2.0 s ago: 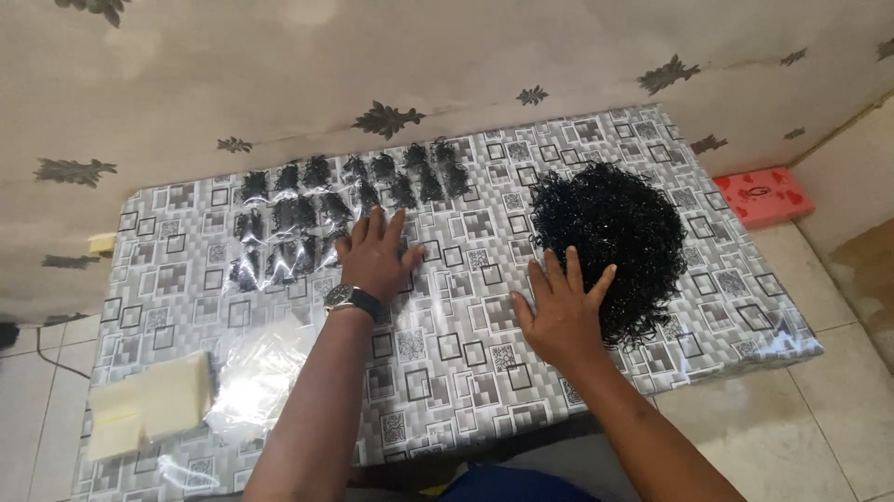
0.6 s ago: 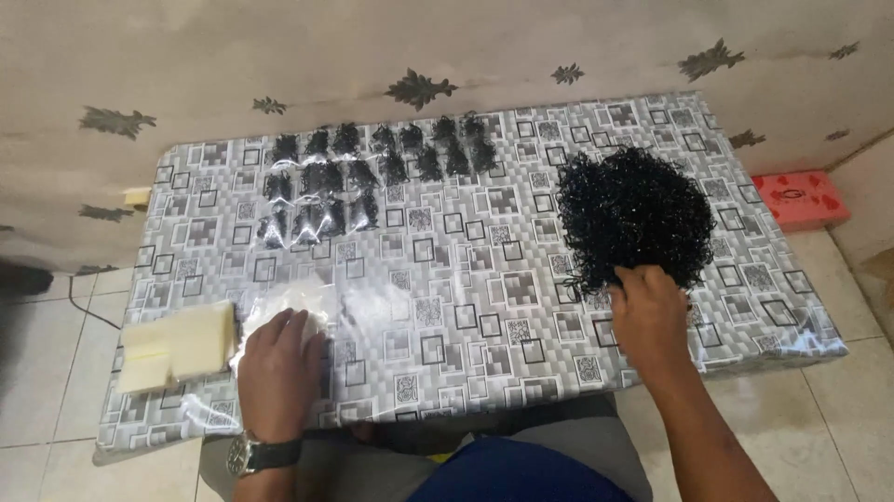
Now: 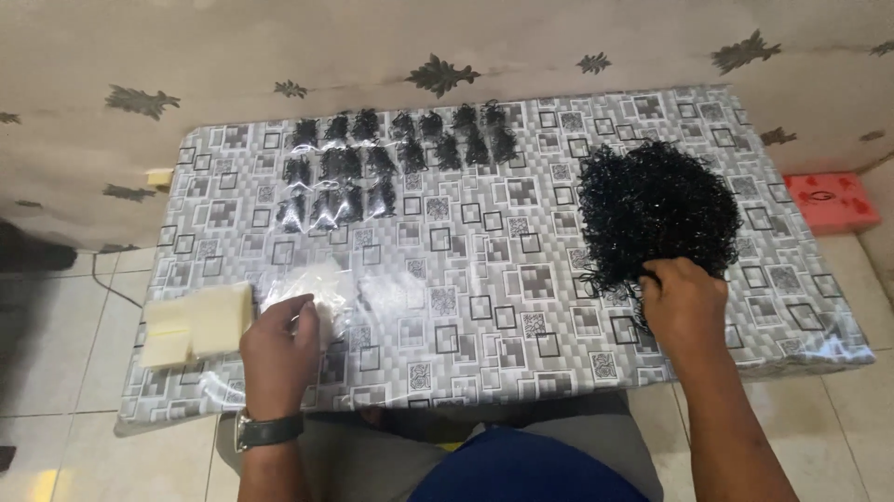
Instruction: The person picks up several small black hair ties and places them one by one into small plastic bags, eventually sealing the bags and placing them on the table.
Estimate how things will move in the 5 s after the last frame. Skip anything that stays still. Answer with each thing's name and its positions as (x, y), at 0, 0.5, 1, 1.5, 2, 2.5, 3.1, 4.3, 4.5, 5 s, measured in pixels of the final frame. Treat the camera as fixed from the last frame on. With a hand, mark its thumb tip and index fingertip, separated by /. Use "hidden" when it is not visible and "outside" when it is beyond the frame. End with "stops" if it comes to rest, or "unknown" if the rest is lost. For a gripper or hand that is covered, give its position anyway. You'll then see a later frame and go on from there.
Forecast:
small clear plastic bag: (313, 296) (361, 287) (512, 294) (510, 290) (515, 292) (514, 283) (495, 264) (493, 260) (492, 260) (466, 234)
small black hair tie: hidden hidden hidden hidden hidden hidden hidden (512, 237) (498, 255) hidden
left hand: (306, 310)/(311, 300) (354, 280)/(359, 264) (513, 298)/(507, 284) (493, 280)/(493, 278) (505, 306)/(496, 267) (516, 308)/(501, 238) (510, 274)/(496, 230) (515, 277)/(493, 232) (515, 276)/(491, 231) (492, 241)/(469, 205)
right hand: (648, 279)/(647, 266) (589, 278)/(588, 261) (524, 291)/(515, 300) (523, 294)/(521, 290) (530, 298)/(528, 289) (531, 290)/(511, 279) (583, 264)/(596, 242) (522, 245)/(516, 233) (532, 247)/(518, 240) (620, 237)/(621, 231)

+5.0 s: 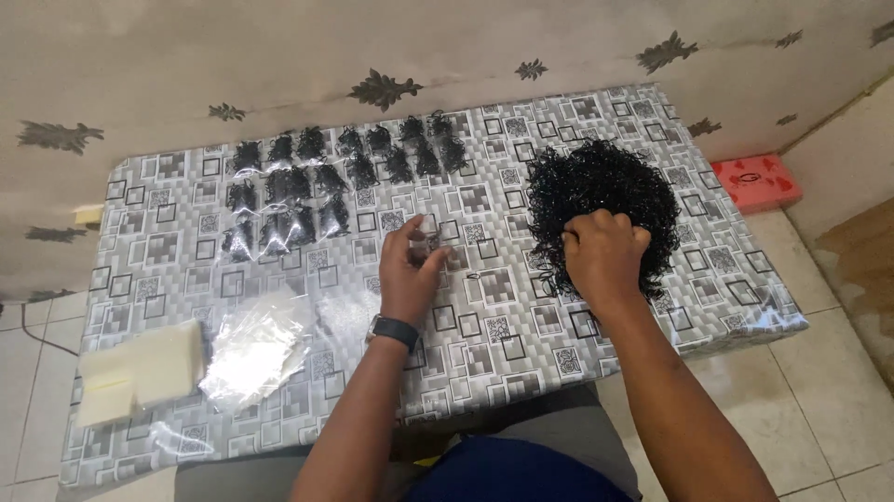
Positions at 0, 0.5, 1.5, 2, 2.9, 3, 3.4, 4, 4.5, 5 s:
small clear plastic bag: (422, 247) (435, 250) (436, 249) (436, 246) (439, 251) (437, 253) (439, 254) (443, 256) (438, 253) (445, 262)
small black hair tie: hidden hidden hidden hidden hidden hidden (577, 216) (459, 231) (447, 244) hidden
left hand: (449, 251)/(422, 217) (457, 255)/(432, 222) (459, 258)/(432, 221) (458, 255)/(426, 219) (461, 261)/(433, 223) (460, 260)/(431, 224) (460, 259)/(432, 223) (465, 263)/(437, 225) (463, 264)/(433, 224) (465, 273)/(455, 256)
right hand: (571, 235)/(572, 229) (460, 225)/(460, 215) (481, 236)/(477, 229) (559, 235)/(567, 214) (503, 223)/(502, 215) (551, 222)/(568, 196) (578, 218)/(578, 212) (465, 236)/(461, 230) (457, 246)/(452, 238) (482, 258)/(465, 235)

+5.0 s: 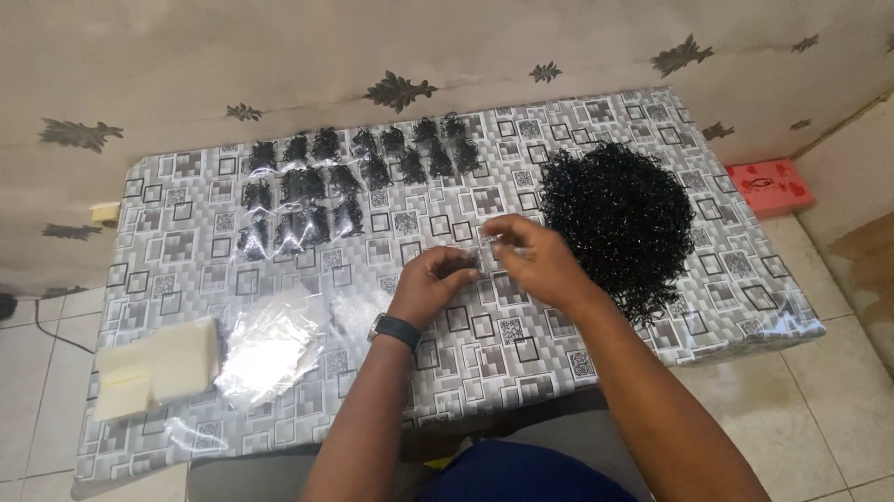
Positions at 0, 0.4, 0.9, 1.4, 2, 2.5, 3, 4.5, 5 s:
small clear plastic bag: (460, 262) (453, 255) (457, 263) (457, 263) (456, 258) (433, 249) (415, 247) (440, 257) (453, 261)
small black hair tie: hidden hidden (485, 228) (466, 242) hidden hidden hidden hidden hidden
left hand: (479, 273)/(470, 256) (470, 262)/(465, 247) (474, 277)/(469, 251) (473, 278)/(467, 249) (464, 262)/(462, 245) (452, 255)/(443, 237) (431, 246)/(423, 235) (461, 264)/(455, 240) (454, 257)/(455, 251)
right hand: (498, 259)/(482, 235) (585, 246)/(584, 239) (493, 238)/(488, 226) (476, 237)/(460, 235) (485, 272)/(479, 247) (480, 265)/(480, 262) (451, 286)/(449, 267) (516, 237)/(503, 219) (500, 250)/(498, 250)

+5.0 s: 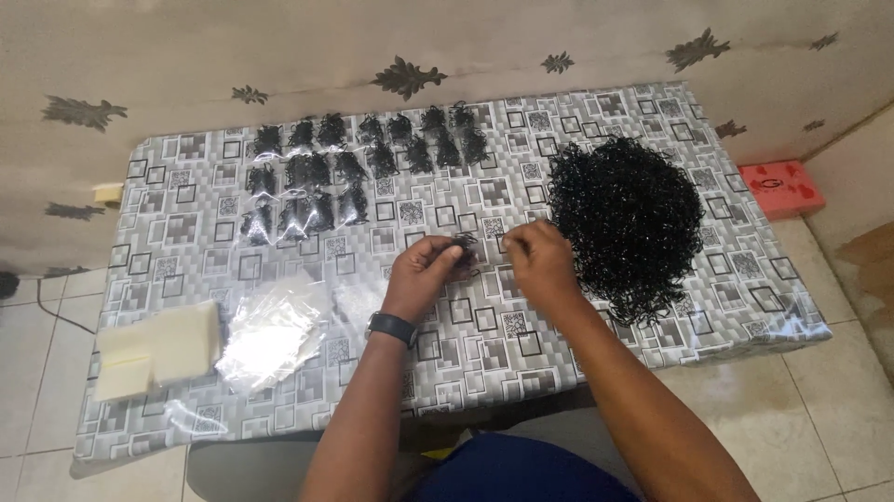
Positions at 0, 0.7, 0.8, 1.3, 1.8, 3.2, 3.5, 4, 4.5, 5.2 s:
small clear plastic bag: (460, 252) (460, 254) (460, 254) (459, 254) (437, 245) (457, 253) (444, 245) (456, 249) (465, 255) (466, 258)
small black hair tie: (507, 244) (469, 237) (469, 239) (468, 238) hidden hidden hidden hidden hidden hidden
small black hair tie: hidden hidden hidden hidden hidden hidden hidden (570, 235) (474, 229) hidden
left hand: (460, 249)/(462, 242) (473, 268)/(466, 238) (473, 268)/(466, 238) (472, 267)/(464, 238) (453, 251)/(442, 235) (468, 263)/(461, 237) (452, 250)/(442, 232) (464, 254)/(460, 246) (472, 266)/(467, 253) (469, 262)/(465, 251)
right hand: (507, 243)/(505, 243) (474, 233)/(467, 237) (474, 236)/(470, 240) (473, 224)/(470, 234) (488, 278)/(483, 275) (503, 232)/(476, 221) (566, 259)/(574, 248) (570, 247)/(572, 232) (478, 232)/(472, 225) (496, 251)/(465, 225)

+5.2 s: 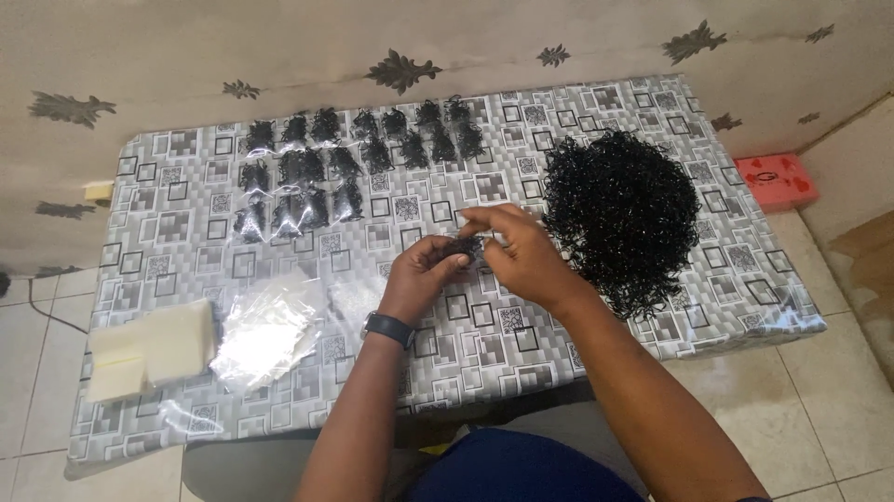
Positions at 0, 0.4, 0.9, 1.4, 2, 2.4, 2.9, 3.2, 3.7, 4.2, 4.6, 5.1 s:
small clear plastic bag: (462, 252) (450, 244) (442, 246) (427, 236) (385, 188) (377, 189) stops
left hand: (466, 257)/(462, 245) (454, 248)/(448, 233) (461, 256)/(447, 232) (439, 237)/(435, 227) (385, 195)/(344, 165) (429, 232)/(402, 208) (424, 228)/(398, 204) (452, 224)/(428, 184) (478, 217)/(460, 177) (468, 220)/(453, 178) (444, 208)/(413, 167) (426, 239)/(379, 196)
right hand: (493, 245)/(461, 219) (508, 230)/(490, 203) (489, 260)/(482, 223) (458, 275)/(457, 256) (503, 264)/(516, 241) (503, 263)/(517, 239) (503, 261)/(524, 233) stops

